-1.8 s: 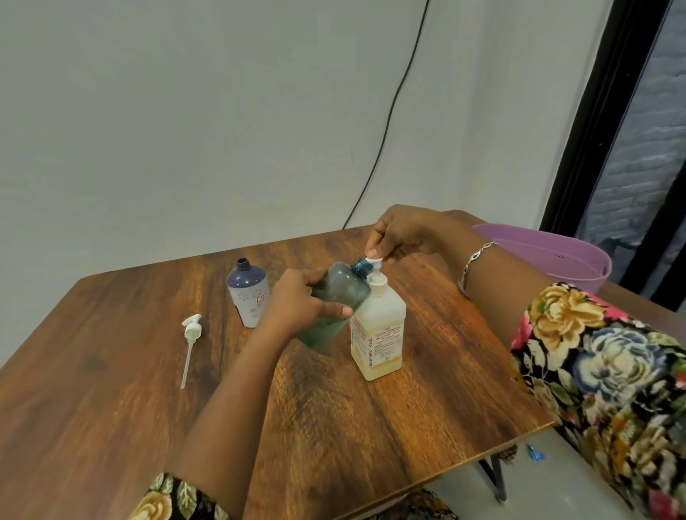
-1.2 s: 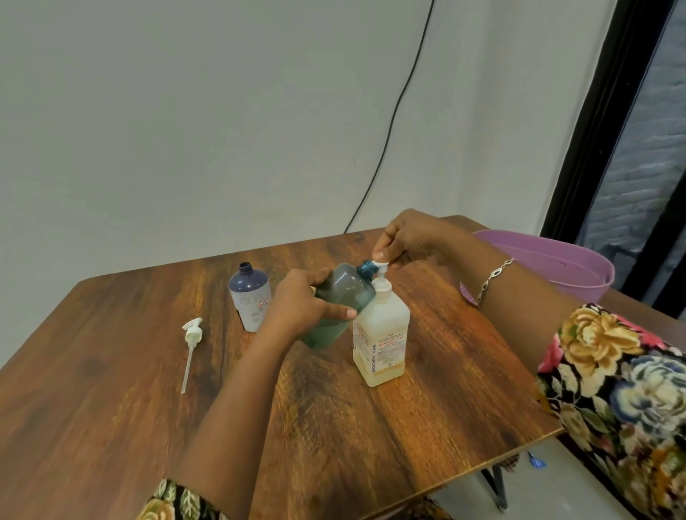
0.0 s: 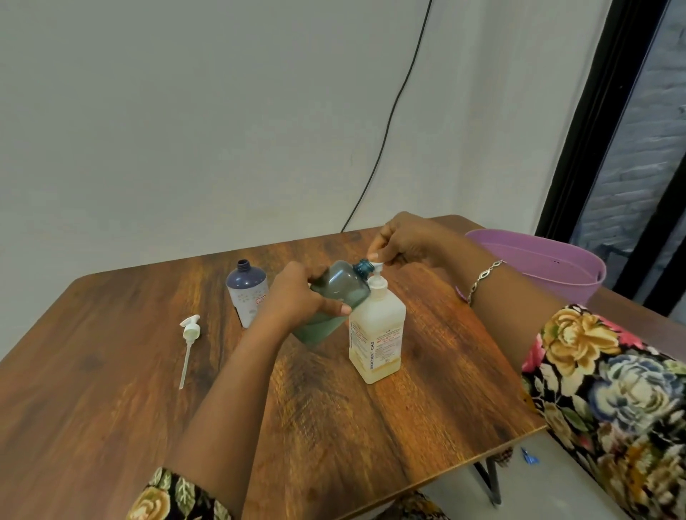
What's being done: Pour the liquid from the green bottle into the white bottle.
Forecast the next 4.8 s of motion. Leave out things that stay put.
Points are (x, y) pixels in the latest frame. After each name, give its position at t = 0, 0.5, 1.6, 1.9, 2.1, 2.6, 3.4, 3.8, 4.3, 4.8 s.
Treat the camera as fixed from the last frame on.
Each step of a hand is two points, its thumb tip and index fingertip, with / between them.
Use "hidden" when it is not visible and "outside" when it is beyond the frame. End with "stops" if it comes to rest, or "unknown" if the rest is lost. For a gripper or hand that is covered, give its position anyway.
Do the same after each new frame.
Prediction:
green translucent bottle: (331, 301) (333, 301) (335, 303) (335, 316) (333, 304) (336, 306) (332, 311) (332, 301) (331, 301) (335, 307)

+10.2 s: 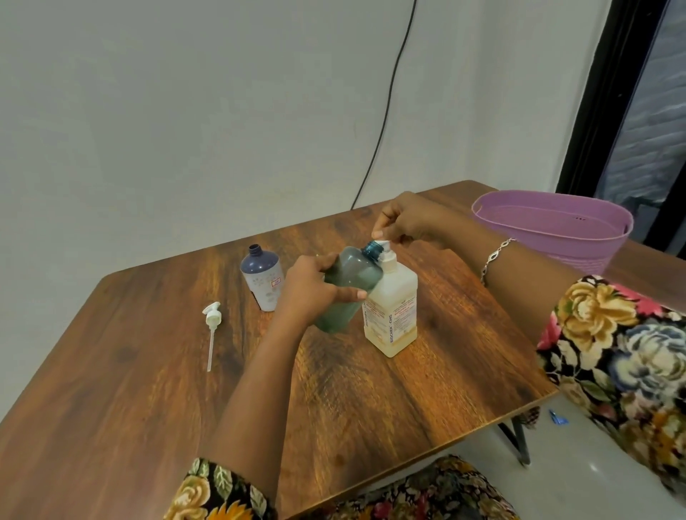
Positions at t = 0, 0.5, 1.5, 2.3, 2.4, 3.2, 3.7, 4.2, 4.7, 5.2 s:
right hand: (374, 237)/(376, 238) (375, 240)/(376, 240) (375, 241)/(375, 241) (376, 232)/(376, 233) (375, 232)/(376, 232) (374, 240)/(376, 241) (373, 241)/(375, 240) (404, 233)/(381, 228) (395, 230)/(379, 235) (397, 226)/(380, 234)

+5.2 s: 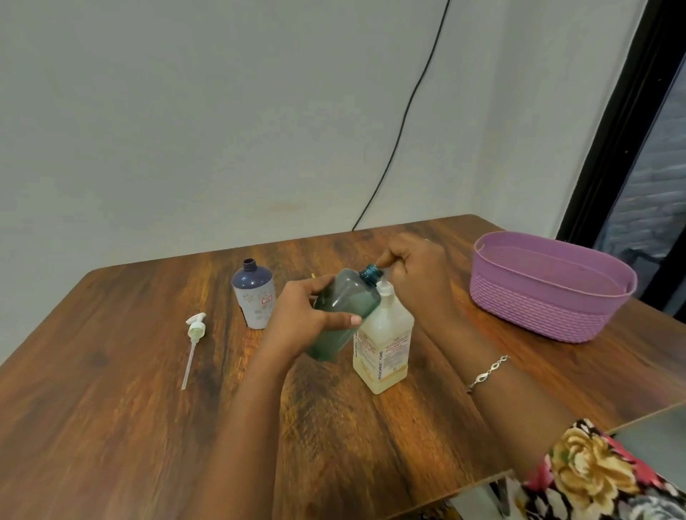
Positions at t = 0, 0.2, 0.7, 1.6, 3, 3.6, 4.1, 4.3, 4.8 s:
right hand: (399, 261)/(380, 268) (395, 279)/(383, 283) (396, 278)/(382, 282) (396, 267)/(383, 274) (393, 261)/(381, 272) (394, 260)/(381, 271) (394, 262)/(380, 273) (394, 273)/(382, 277) (395, 272)/(382, 276)

